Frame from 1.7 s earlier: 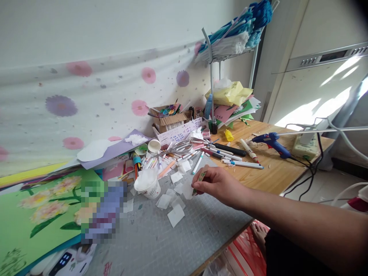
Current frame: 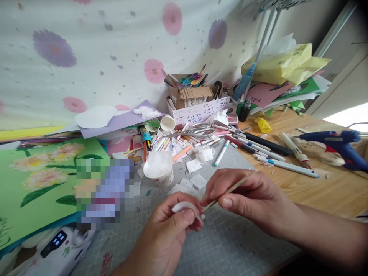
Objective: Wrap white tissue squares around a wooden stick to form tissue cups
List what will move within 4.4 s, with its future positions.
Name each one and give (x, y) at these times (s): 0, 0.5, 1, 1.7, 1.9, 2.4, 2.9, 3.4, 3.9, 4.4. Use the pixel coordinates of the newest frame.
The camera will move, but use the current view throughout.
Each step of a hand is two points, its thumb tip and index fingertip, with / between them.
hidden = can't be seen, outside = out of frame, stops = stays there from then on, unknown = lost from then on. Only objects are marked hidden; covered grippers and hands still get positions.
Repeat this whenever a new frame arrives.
flat wooden stick with green print: (228, 192) (228, 197) (230, 199) (230, 198) (230, 199) (230, 199) (230, 199) (231, 204) (230, 206) (220, 206)
small white tissue square: (188, 211) (188, 208) (191, 210) (192, 211) (192, 211) (192, 211) (192, 212) (192, 211) (192, 217) (197, 223)
left hand: (195, 208)/(199, 213) (196, 210)/(194, 214) (197, 211)/(196, 216) (198, 213)/(196, 218) (197, 213)/(196, 218) (198, 214)/(198, 217) (198, 213)/(198, 217) (199, 213)/(197, 213) (205, 214)/(202, 221) (196, 214)/(193, 226)
right hand: (218, 204)/(213, 207) (213, 214)/(211, 212) (213, 214)/(212, 216) (215, 215)/(213, 215) (215, 215)/(213, 215) (214, 214)/(214, 216) (213, 216)/(214, 218) (213, 217)/(209, 219) (211, 217)/(207, 221) (203, 213)/(199, 218)

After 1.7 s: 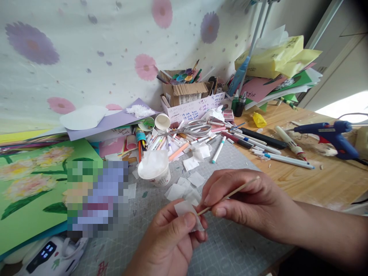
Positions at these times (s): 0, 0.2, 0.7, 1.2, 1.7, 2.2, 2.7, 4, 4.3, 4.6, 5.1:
flat wooden stick with green print: (228, 196) (228, 196) (229, 197) (228, 197) (230, 202) (229, 204) (219, 205) (211, 173) (207, 164) (210, 165) (219, 184)
small white tissue square: (188, 213) (188, 213) (188, 214) (187, 215) (188, 213) (187, 221) (193, 227) (181, 194) (176, 195) (178, 191) (179, 190)
left hand: (195, 213)/(194, 218) (195, 214)/(194, 218) (196, 215)/(196, 217) (196, 214)/(196, 217) (197, 214)/(195, 213) (202, 214)/(201, 221) (194, 214)/(191, 227) (178, 199)/(178, 208) (173, 194)/(174, 203) (172, 192)/(174, 193) (190, 222)/(190, 226)
right hand: (213, 215)/(211, 215) (213, 215)/(212, 215) (212, 215)/(213, 217) (211, 216)/(212, 218) (211, 217)/(207, 220) (209, 218)/(205, 223) (201, 214)/(196, 219) (200, 179)/(200, 183) (198, 170)/(197, 174) (202, 173)/(202, 177) (209, 191)/(210, 195)

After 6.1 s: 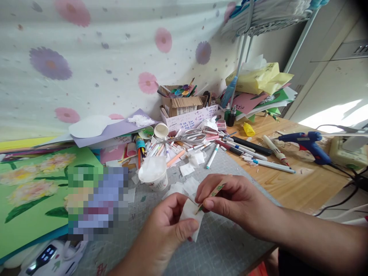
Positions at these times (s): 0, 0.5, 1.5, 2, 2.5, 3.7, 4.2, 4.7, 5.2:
flat wooden stick with green print: (212, 195) (209, 194) (212, 204) (212, 207) (212, 209) (211, 191) (210, 187) (209, 171) (204, 183)
layered white tissue squares: (192, 218) (182, 212) (178, 205) (176, 205) (176, 204) (185, 207) (192, 209) (179, 208) (183, 207)
left hand: (201, 219)/(195, 209) (187, 203)/(188, 218) (181, 196)/(185, 204) (181, 197)/(187, 201) (181, 197)/(186, 201) (179, 195)/(182, 202) (191, 207)/(190, 215) (177, 203)/(175, 218) (183, 206)/(179, 225)
right hand: (202, 203)/(202, 205) (202, 201)/(199, 203) (197, 218)/(193, 222) (196, 221)/(191, 224) (196, 221)/(191, 224) (197, 201)/(198, 207) (197, 195)/(198, 203) (202, 179)/(203, 182) (194, 193)/(195, 192)

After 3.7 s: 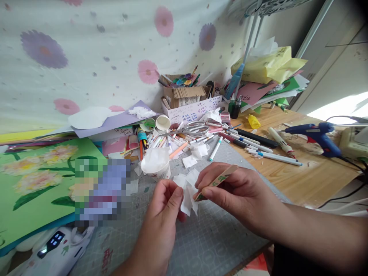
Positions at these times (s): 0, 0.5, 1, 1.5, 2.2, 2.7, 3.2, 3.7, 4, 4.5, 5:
flat wooden stick with green print: (216, 182) (215, 178) (212, 163) (208, 174) (209, 174) (210, 171) (213, 170) (255, 145) (267, 147) (230, 188) (217, 171)
layered white tissue squares: (189, 198) (196, 200) (183, 198) (186, 198) (190, 199) (190, 202) (184, 206) (189, 205) (198, 204) (194, 209) (190, 203)
thin white tissue square: hidden hidden hidden hidden (205, 192) (206, 191) (209, 186) (241, 155) stops
left hand: (182, 186)/(185, 193) (194, 198)/(194, 205) (181, 194)/(179, 208) (186, 196)/(182, 215) (185, 199)/(179, 216) (186, 201)/(178, 217) (183, 202)/(177, 221) (184, 193)/(186, 205) (200, 203)/(189, 206) (197, 200)/(191, 198) (191, 192)/(186, 192)
right hand: (202, 191)/(203, 198) (202, 186)/(203, 194) (205, 170)/(206, 174) (198, 183)/(199, 183) (200, 182)/(199, 183) (202, 179)/(201, 180) (208, 176)/(206, 179) (250, 148)/(249, 151) (254, 151)/(252, 154) (220, 197)/(215, 200) (207, 181)/(203, 185)

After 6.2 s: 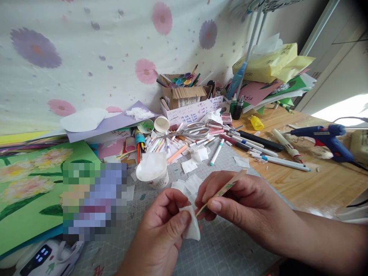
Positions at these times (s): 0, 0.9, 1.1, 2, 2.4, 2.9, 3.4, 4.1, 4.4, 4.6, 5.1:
flat wooden stick with green print: (221, 192) (219, 183) (225, 170) (230, 160) (228, 161) (230, 157) (228, 164) (229, 187) (222, 195) (242, 177) (280, 220)
layered white tissue squares: hidden (193, 216) (186, 207) (197, 220) (196, 234) (191, 221) (194, 234) (195, 241) (197, 248) (196, 246) (199, 250)
thin white tissue square: hidden hidden (199, 194) (208, 192) (208, 194) (206, 183) (205, 192) stops
right hand: (208, 205)/(209, 215) (207, 189)/(208, 199) (214, 172)/(216, 178) (221, 160)/(223, 165) (220, 160)/(221, 165) (222, 157)/(222, 162) (220, 166)/(220, 172) (216, 197)/(220, 207) (209, 206)/(207, 216) (229, 188)/(229, 200) (254, 245)/(241, 251)

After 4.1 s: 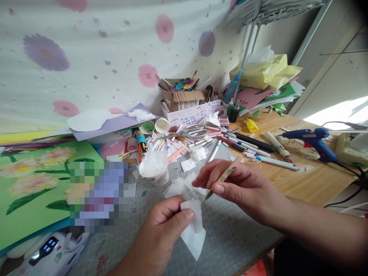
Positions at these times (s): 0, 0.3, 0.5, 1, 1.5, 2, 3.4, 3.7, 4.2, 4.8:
flat wooden stick with green print: (223, 178) (217, 185) (234, 169) (262, 202) (236, 216) (236, 209) (225, 181) (215, 182) (217, 185) (220, 199)
layered white tissue squares: (193, 228) (195, 234) (194, 232) (197, 236) (198, 238) (200, 239) (193, 214) (192, 224) (191, 226) (186, 223)
left hand: (196, 208)/(192, 224) (197, 211)/(193, 226) (197, 210)/(192, 227) (201, 212)/(197, 224) (201, 217)/(198, 216) (202, 218)/(200, 214) (193, 206)/(195, 204) (193, 206)/(195, 210) (190, 205)/(190, 215) (183, 198)/(187, 196)
right hand: (211, 187)/(215, 195) (205, 194)/(204, 202) (223, 179)/(222, 189) (241, 222)/(230, 226) (217, 235)/(208, 231) (217, 225)/(209, 226) (216, 194)/(212, 198) (204, 194)/(205, 197) (210, 198)/(207, 198) (200, 217)/(192, 210)

